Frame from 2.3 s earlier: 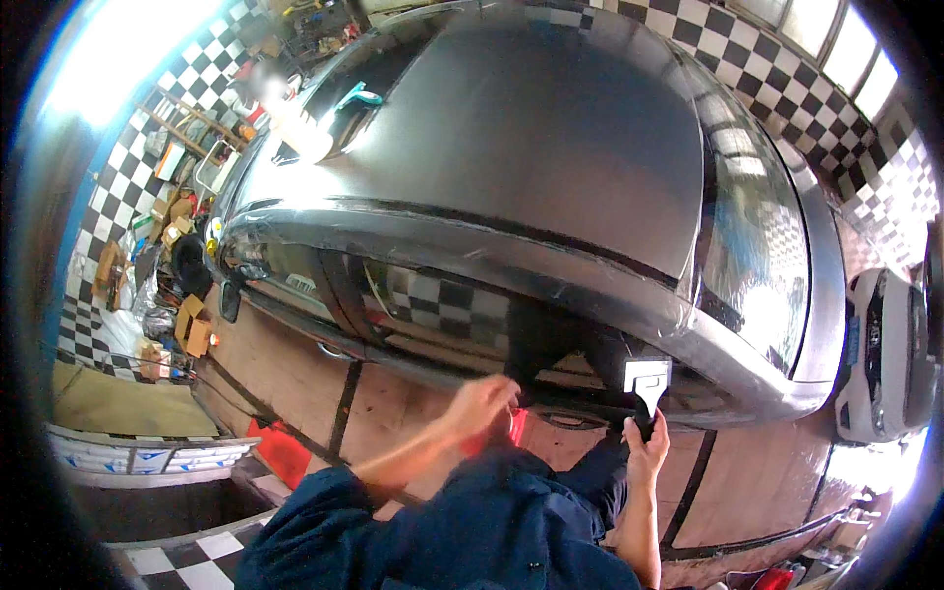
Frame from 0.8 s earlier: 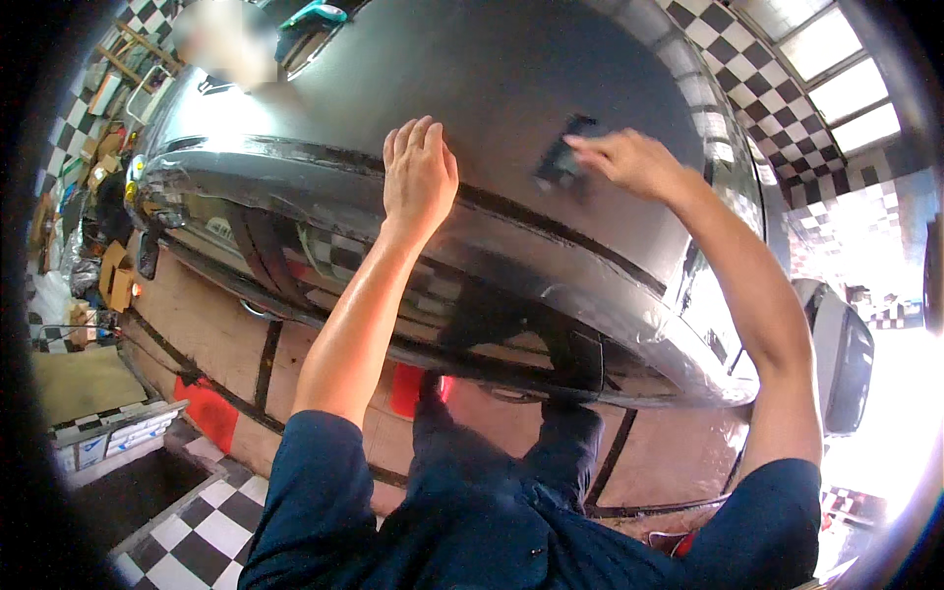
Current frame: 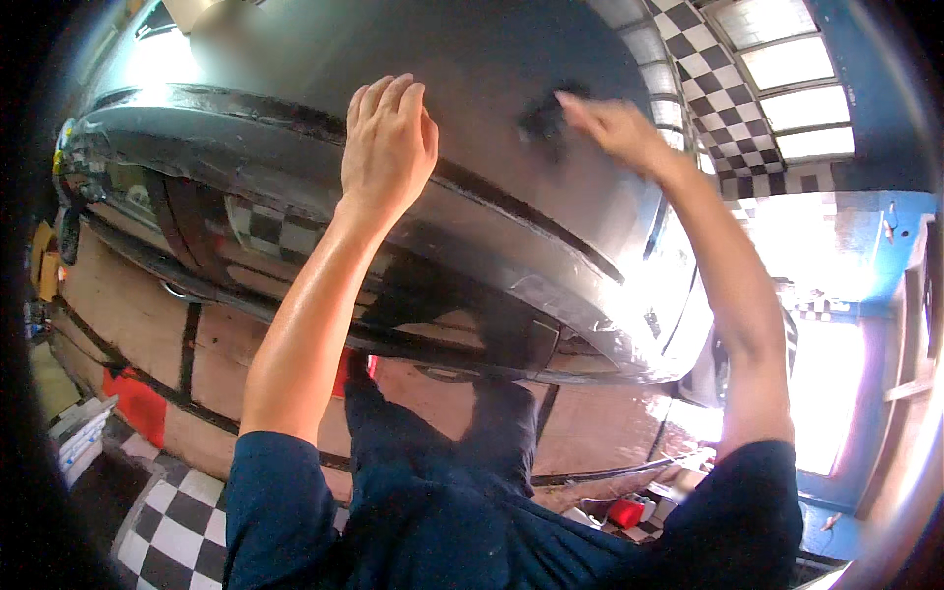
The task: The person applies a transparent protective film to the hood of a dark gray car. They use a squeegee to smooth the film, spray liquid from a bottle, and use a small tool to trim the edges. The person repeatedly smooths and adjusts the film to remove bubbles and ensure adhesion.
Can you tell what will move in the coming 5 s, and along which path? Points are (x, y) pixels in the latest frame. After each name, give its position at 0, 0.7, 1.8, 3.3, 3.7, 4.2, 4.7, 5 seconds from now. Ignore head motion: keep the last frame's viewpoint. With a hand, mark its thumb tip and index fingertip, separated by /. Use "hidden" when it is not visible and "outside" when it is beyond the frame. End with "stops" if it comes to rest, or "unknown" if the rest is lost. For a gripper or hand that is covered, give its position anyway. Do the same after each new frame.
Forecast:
black handled squeegee: (556, 115) outside (552, 28) (587, 64) (572, 123) (601, 118) (624, 221) (645, 395)
left hand: (410, 108)/(406, 83) (276, 122)/(276, 109) (273, 130)/(274, 120) (266, 127)/(272, 116) (266, 132)/(270, 121) (272, 125)/(276, 113) (265, 130)/(268, 120) (267, 124)/(268, 116)
right hand: (567, 117)/(553, 99) outside (539, 17)/(548, 23) (596, 54)/(599, 42) (576, 101)/(580, 100) (599, 104)/(602, 95) (633, 222)/(632, 217) (640, 391)/(646, 383)

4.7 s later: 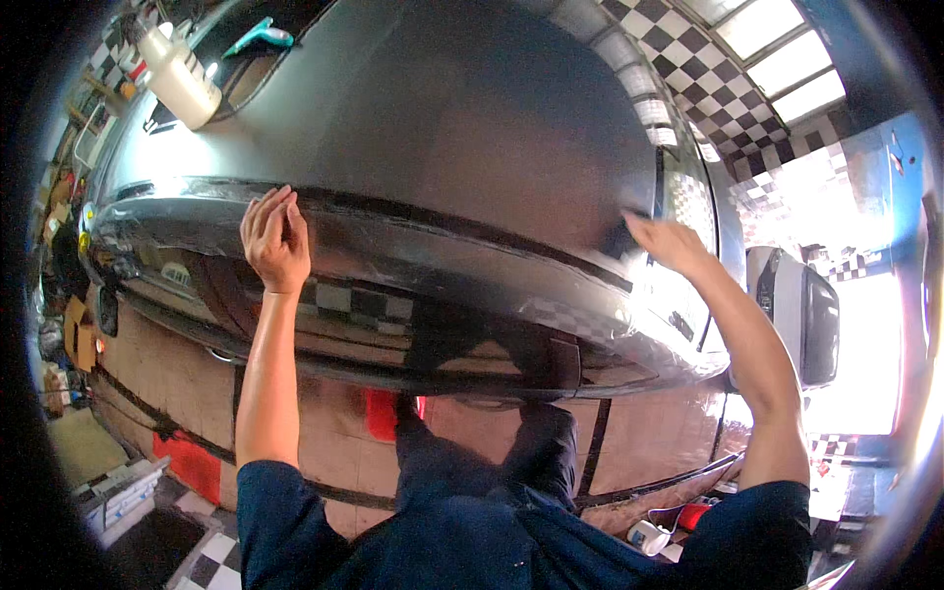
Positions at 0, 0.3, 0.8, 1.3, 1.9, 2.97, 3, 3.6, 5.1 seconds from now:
black handled squeegee: (628, 235) (682, 401) (622, 420) (557, 398) (346, 75) (368, 86) stops
transparent protective film: (457, 133) (457, 133) (457, 133) (457, 133) (457, 133) (457, 133) (457, 133) (468, 145) (470, 165)
left hand: (290, 204)/(292, 195) (291, 198)/(291, 191) (307, 200)/(299, 192) (534, 412)/(536, 410) (370, 109)/(348, 105) (482, 346)/(467, 327) (492, 349)/(479, 332) (543, 327)/(540, 326) (581, 326)/(578, 331)
right hand: (635, 235)/(636, 229) (675, 396)/(681, 389) (606, 430)/(633, 416) (544, 426)/(594, 388) (564, 424)/(587, 391) (612, 360)/(609, 348) (611, 359)/(608, 347) (609, 336)/(604, 335) (634, 322)/(633, 333)

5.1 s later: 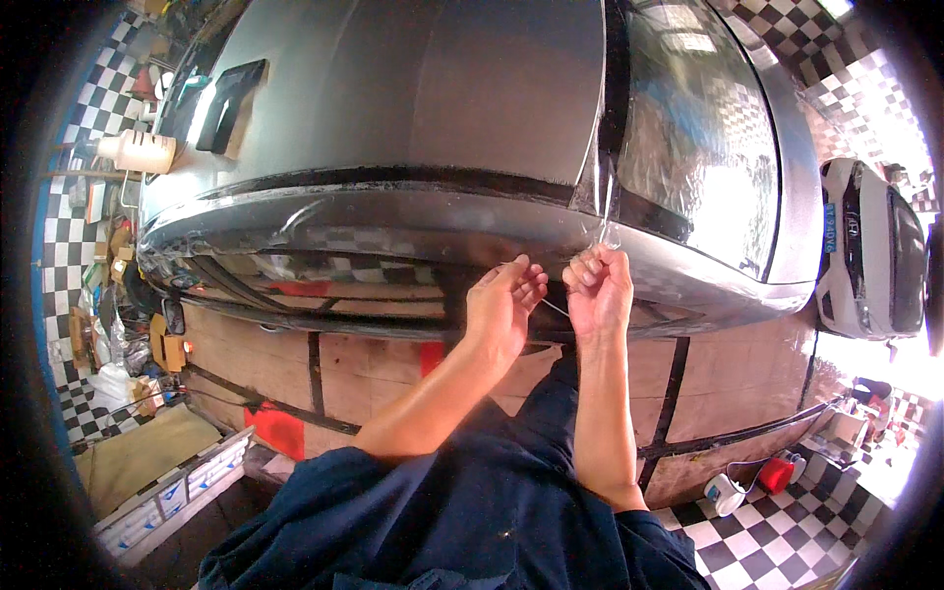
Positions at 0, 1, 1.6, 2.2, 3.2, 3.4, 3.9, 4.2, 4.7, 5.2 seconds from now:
transparent protective film: (435, 100) (429, 89) (430, 88) (425, 89) (431, 95) (426, 93) (424, 89) (431, 83) (421, 71) (425, 72)
left hand: (520, 256)/(521, 263) (499, 256)/(499, 258) (489, 232)/(504, 245) (497, 235)/(509, 260) (502, 221)/(526, 213) (504, 225)/(528, 216) (504, 235)/(524, 231) (507, 236)/(525, 230) (411, 235)/(427, 225) (407, 227)/(430, 228)
right hand: (603, 245)/(604, 260) (608, 212)/(606, 221) (609, 217)/(625, 214) (575, 232)/(573, 262) (599, 232)/(596, 267) (593, 236)/(584, 267) (617, 220)/(610, 243) (631, 213)/(626, 239) (632, 218)/(631, 243) (633, 222)/(632, 247)

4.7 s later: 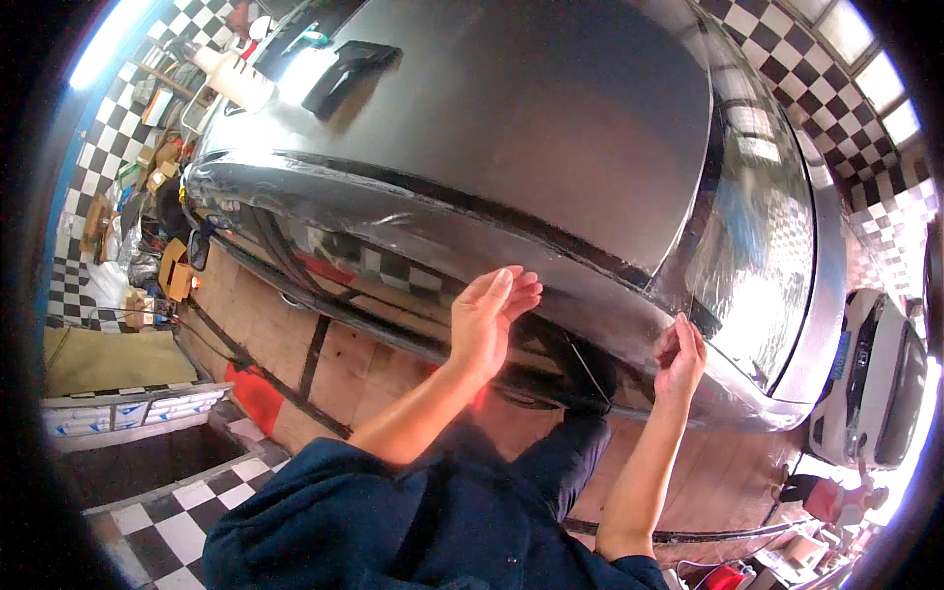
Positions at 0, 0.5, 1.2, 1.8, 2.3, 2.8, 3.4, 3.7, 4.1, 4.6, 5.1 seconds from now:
transparent protective film: (531, 118) (534, 116) (562, 160) (554, 163) (555, 154) (553, 158) (550, 141) (540, 134) (545, 137) (576, 127) (490, 105)
left hand: (503, 275)/(518, 269) (499, 265)/(517, 273) (462, 280)/(479, 288) (419, 297)/(436, 306) (425, 290)/(435, 312) (411, 295)/(429, 310) (413, 301)/(428, 312) (390, 301)/(404, 314) (402, 294)/(414, 312) (453, 281)/(461, 296) (397, 251)/(394, 244)
right hand: (685, 314)/(678, 336) (684, 318)/(677, 340) (674, 332)/(659, 353) (652, 346)/(645, 357) (642, 335)/(638, 353) (647, 335)/(642, 351) (642, 336)/(640, 348) (644, 337)/(641, 348) (659, 334)/(655, 345) (650, 343)/(638, 363) (710, 346)/(706, 344)

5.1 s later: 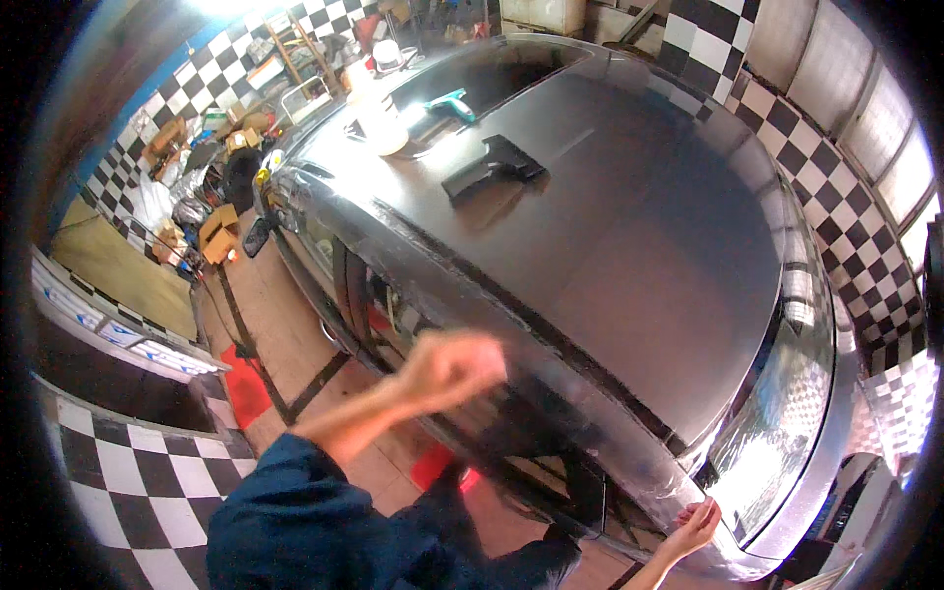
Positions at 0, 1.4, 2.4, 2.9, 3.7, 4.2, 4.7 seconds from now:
black handled squeegee: (496, 165) (615, 200) (556, 218) (755, 288) (776, 398) (692, 255) (797, 322)
left hand: (498, 373)/(496, 364) (363, 220)/(361, 209) (372, 214)/(373, 201) (363, 216)/(360, 204) (355, 219)/(352, 204) stops
right hand: (710, 502)/(706, 499) (648, 223)/(643, 192) (599, 235)/(564, 201) (782, 327)/(797, 297) (802, 426)/(788, 401) (719, 278)/(688, 247) (818, 362)/(820, 321)

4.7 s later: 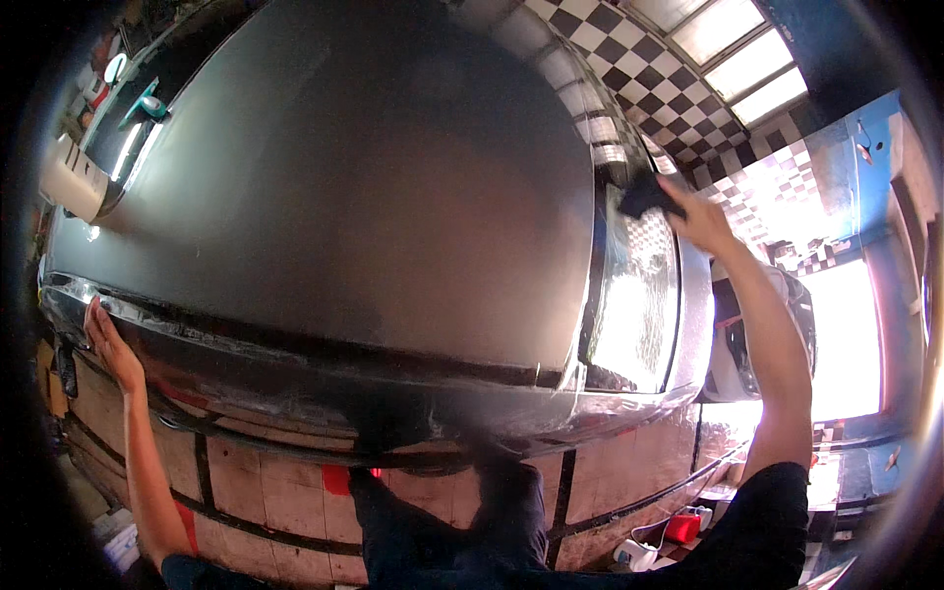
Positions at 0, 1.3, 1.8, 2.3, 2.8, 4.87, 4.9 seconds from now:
black handled squeegee: (649, 196) (524, 63) (627, 114) (461, 28) (662, 211) (481, 246) (492, 260)
left hand: (99, 312)/(93, 295) (82, 348)/(77, 328) (97, 323)/(90, 308) (95, 324)/(92, 310) (106, 320)/(101, 306) (120, 290)/(108, 278) (120, 289)/(109, 278)
right hand: (673, 219)/(662, 177) (567, 69)/(525, 51) (651, 115)/(627, 100) (474, 19)/(455, 18) (680, 200)/(671, 197) (534, 244)/(482, 205) (548, 273)/(498, 230)

